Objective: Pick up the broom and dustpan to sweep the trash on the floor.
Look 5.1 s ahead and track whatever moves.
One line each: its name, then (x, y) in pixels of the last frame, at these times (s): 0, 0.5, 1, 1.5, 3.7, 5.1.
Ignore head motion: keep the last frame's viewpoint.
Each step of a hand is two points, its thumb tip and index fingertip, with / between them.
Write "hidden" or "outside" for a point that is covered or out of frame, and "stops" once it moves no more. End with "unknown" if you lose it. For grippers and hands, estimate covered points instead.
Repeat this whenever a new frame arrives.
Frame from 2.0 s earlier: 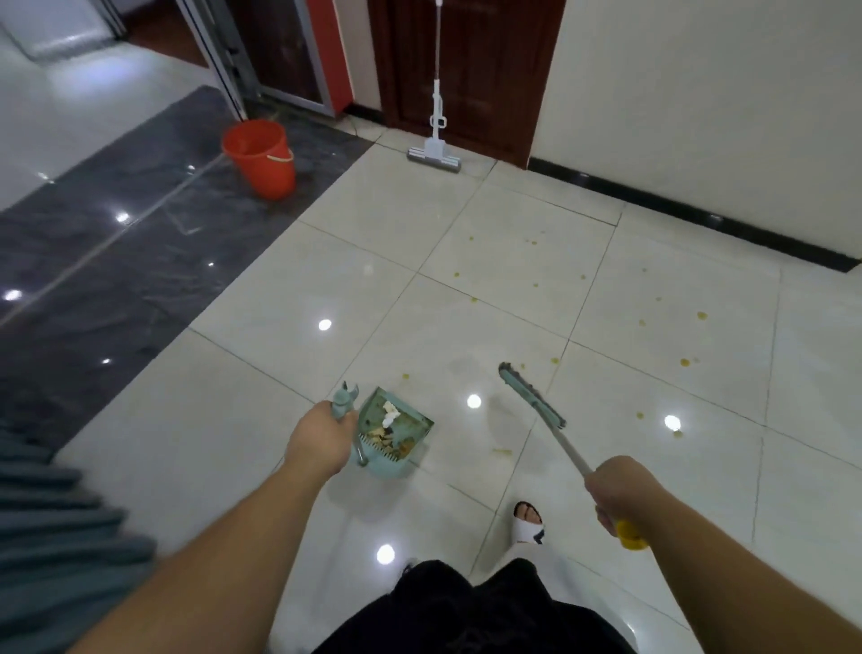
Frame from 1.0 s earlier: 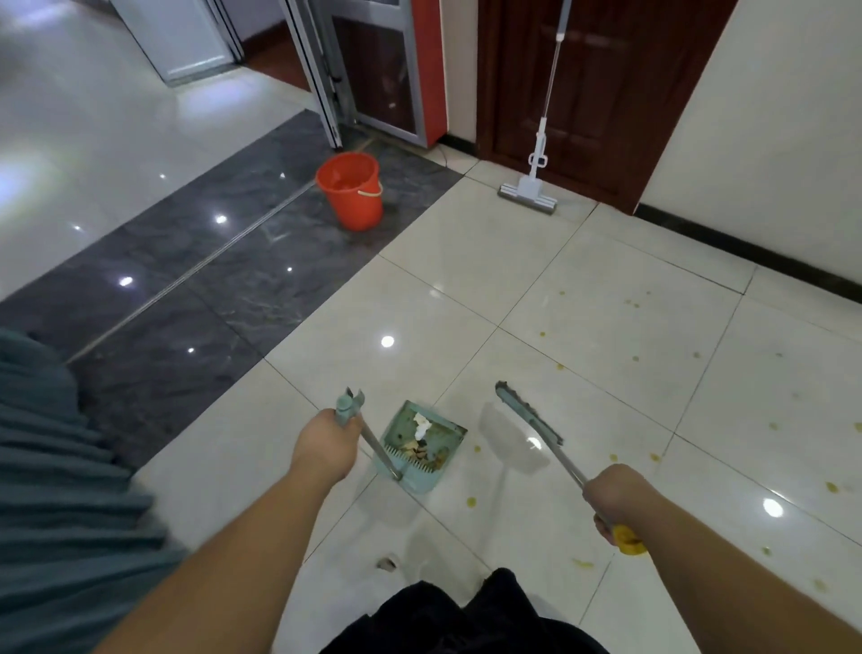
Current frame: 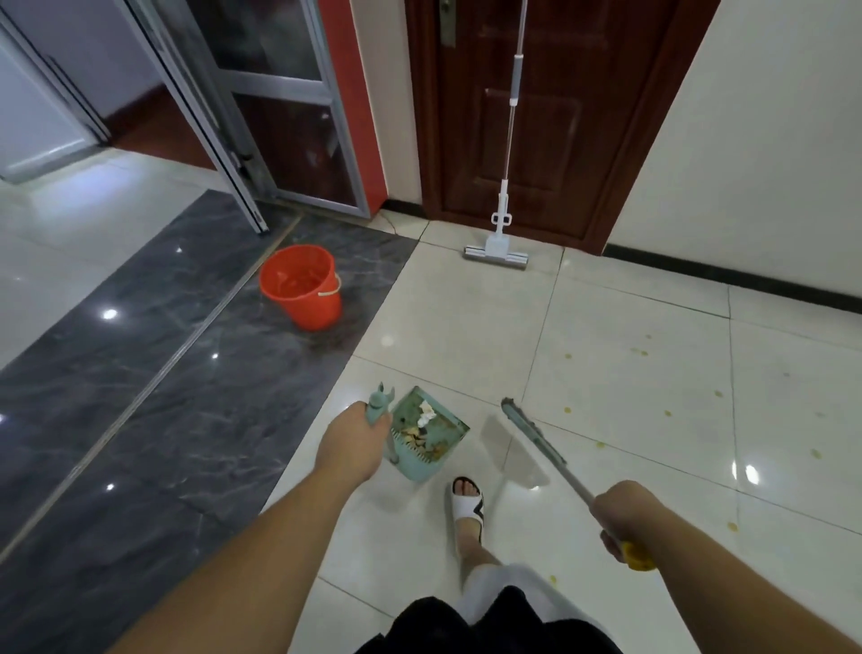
green long-handled dustpan: (422, 433) (404, 307) (347, 219) (275, 132) (281, 103) (282, 82)
green broom with yellow handle tip: (563, 469) (511, 332) (442, 259) (393, 201) (388, 166) (393, 167)
left hand: (382, 408)/(377, 428) (350, 278)/(346, 300) (302, 185)/(299, 198) (215, 79)/(210, 101) (308, 82)/(304, 86) (304, 47)/(297, 49)
right hand: (608, 515)/(604, 528) (540, 342)/(539, 349) (462, 252)/(462, 258) (405, 195)/(401, 193) (398, 154)/(396, 149) (406, 149)/(406, 156)

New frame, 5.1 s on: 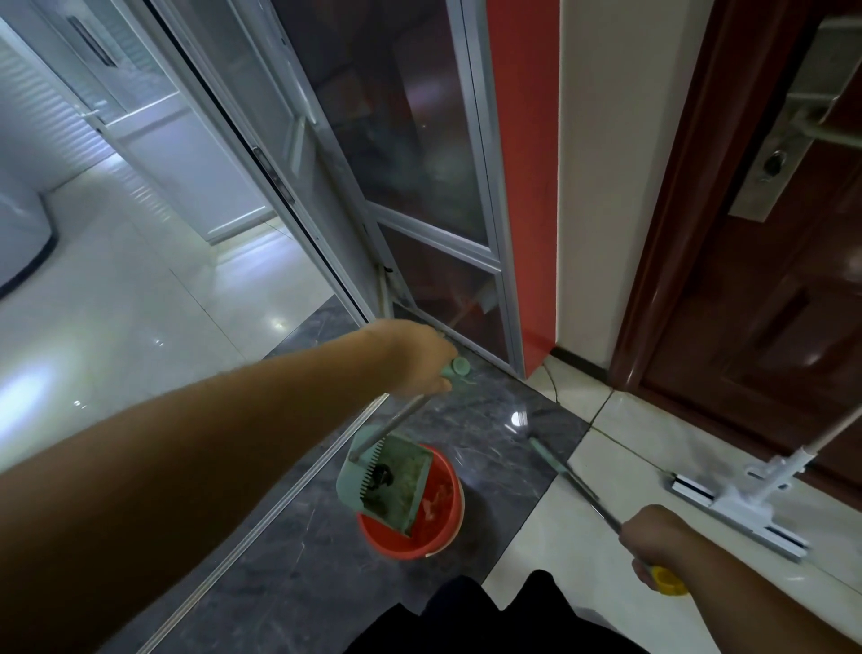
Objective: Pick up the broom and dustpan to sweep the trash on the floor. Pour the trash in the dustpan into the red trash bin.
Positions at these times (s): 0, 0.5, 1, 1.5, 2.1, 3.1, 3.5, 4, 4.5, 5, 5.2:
green long-handled dustpan: (385, 476) (446, 426) (478, 373) (480, 359) (475, 369) (459, 370) (465, 366) (524, 458) stops
green broom with yellow handle tip: (589, 496) (616, 479) (596, 444) (544, 407) (500, 372) (467, 346) (471, 354) stops
left hand: (448, 382)/(437, 357) (496, 324)/(485, 304) (501, 314)/(501, 300) (478, 334)/(476, 331) (464, 360)/(470, 356) (451, 354)/(462, 347) (455, 347)/(457, 343) (444, 360)/(442, 349) (636, 400)/(624, 383) outside/(849, 358) outside
right hand: (636, 540)/(631, 547) (651, 509)/(653, 520) (624, 482)/(620, 482) (547, 400)/(546, 411) (492, 348)/(494, 359) (448, 322)/(446, 322) (487, 345)/(485, 359) (547, 378)/(559, 390) (754, 455)/(764, 463) outside outside

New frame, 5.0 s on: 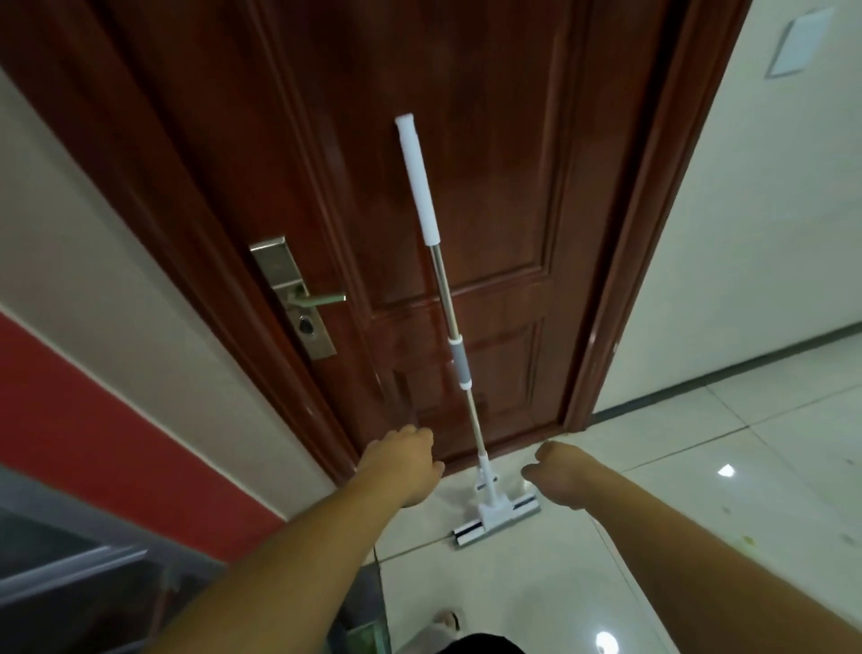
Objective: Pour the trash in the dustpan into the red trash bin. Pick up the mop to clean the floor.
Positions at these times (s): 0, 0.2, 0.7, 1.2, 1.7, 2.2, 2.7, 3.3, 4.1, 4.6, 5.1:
white sponge mop with metal pole: (459, 361) (459, 361) (459, 361) (464, 352) (499, 385) (573, 506) (573, 583) outside outside outside hidden
left hand: (443, 459)/(428, 440) (445, 402)/(433, 390) (436, 327)/(428, 325) (452, 296)/(444, 302) (490, 356)/(489, 353) (570, 490)/(567, 472) (540, 544)/(534, 529) outside outside unknown
right hand: (532, 468)/(540, 468) (506, 403)/(504, 412) (473, 340)/(476, 351) (478, 330)/(481, 354) (512, 345)/(511, 367) (582, 484)/(568, 482) (605, 582)/(611, 597) outside outside unknown

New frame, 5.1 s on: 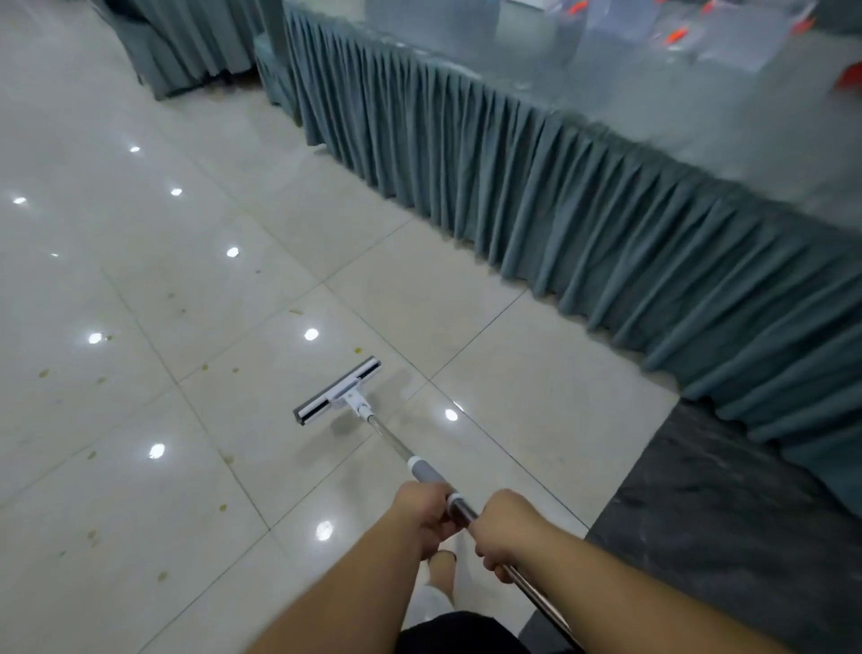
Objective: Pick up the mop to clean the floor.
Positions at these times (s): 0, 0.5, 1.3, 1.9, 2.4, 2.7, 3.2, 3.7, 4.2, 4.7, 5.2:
white sponge mop with metal pole: (426, 473) (465, 398) (537, 411) (546, 401) (487, 366) (429, 334) (346, 281) (302, 228) (269, 195) (218, 162) (194, 138)
left hand: (456, 501)/(456, 500) (491, 423)/(489, 422) (556, 432)/(561, 431) (584, 431)/(585, 431) (518, 396)/(520, 395) (457, 361)/(458, 364) (369, 305)/(372, 309) (320, 250)/(324, 256) (285, 214)/(291, 222) (233, 179)/(239, 188) (209, 154)/(215, 161)
right hand: (485, 562)/(479, 554) (521, 442)/(518, 448) (600, 446)/(593, 454) (625, 435)/(633, 450) (543, 394)/(554, 409) (474, 354)/(480, 367) (373, 293)/(376, 304) (323, 233)/(321, 243) (287, 194)/(287, 207) (229, 162)/(226, 170) (204, 138)/(201, 145)

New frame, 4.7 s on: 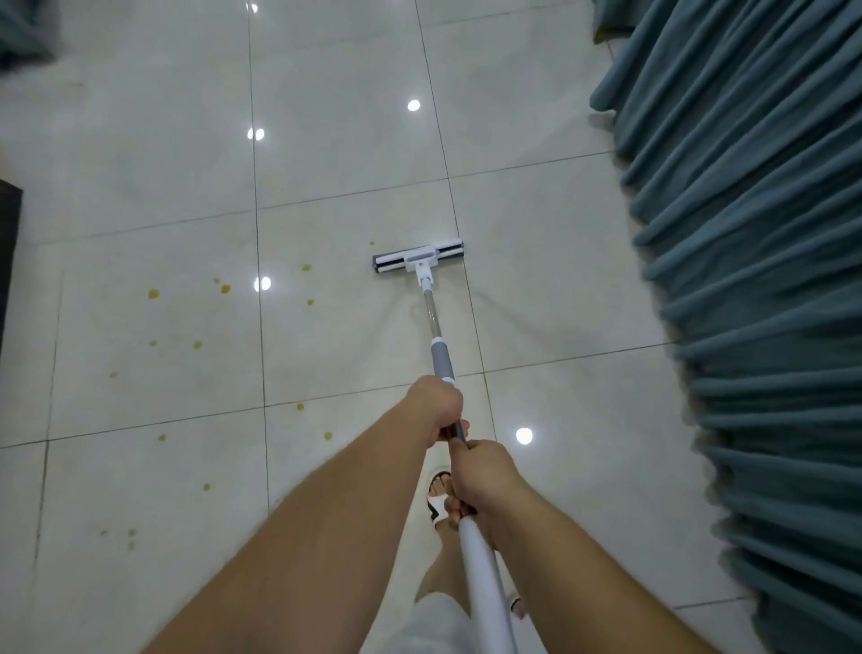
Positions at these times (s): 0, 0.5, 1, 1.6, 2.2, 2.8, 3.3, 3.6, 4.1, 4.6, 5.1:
white sponge mop with metal pole: (442, 359) (430, 233) (464, 143) (466, 82) (471, 7) outside outside outside outside outside (429, 10)
left hand: (451, 396)/(451, 401) (438, 271)/(440, 283) (480, 181)/(479, 191) (495, 111)/(497, 120) (502, 27)/(510, 17) outside outside outside outside outside (456, 31)/(457, 41)
right hand: (461, 446)/(445, 467) (444, 290)/(430, 307) (496, 182)/(486, 207) (505, 80)/(511, 109) (551, 11)/(539, 23) outside outside outside outside outside outside

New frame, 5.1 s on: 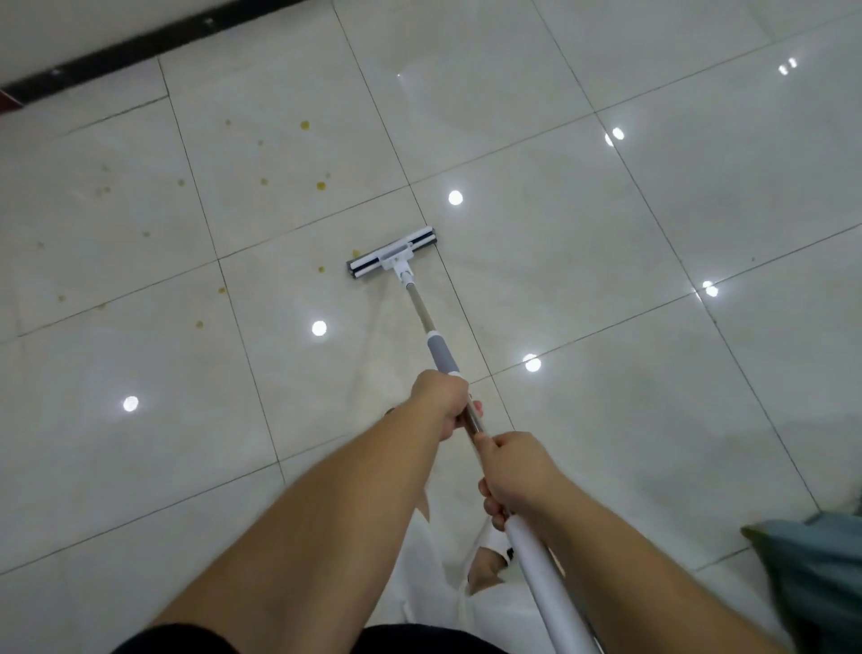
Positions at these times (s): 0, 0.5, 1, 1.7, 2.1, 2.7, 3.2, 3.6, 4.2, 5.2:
white sponge mop with metal pole: (442, 355) (360, 204) (337, 81) outside outside outside outside outside outside outside
left hand: (460, 388)/(462, 389) (384, 247)/(388, 252) (358, 130)/(362, 138) (316, 3)/(322, 19) outside outside outside outside outside outside
right hand: (483, 433)/(477, 469) (380, 245)/(376, 272) (358, 110)/(350, 122) outside outside outside outside outside outside outside

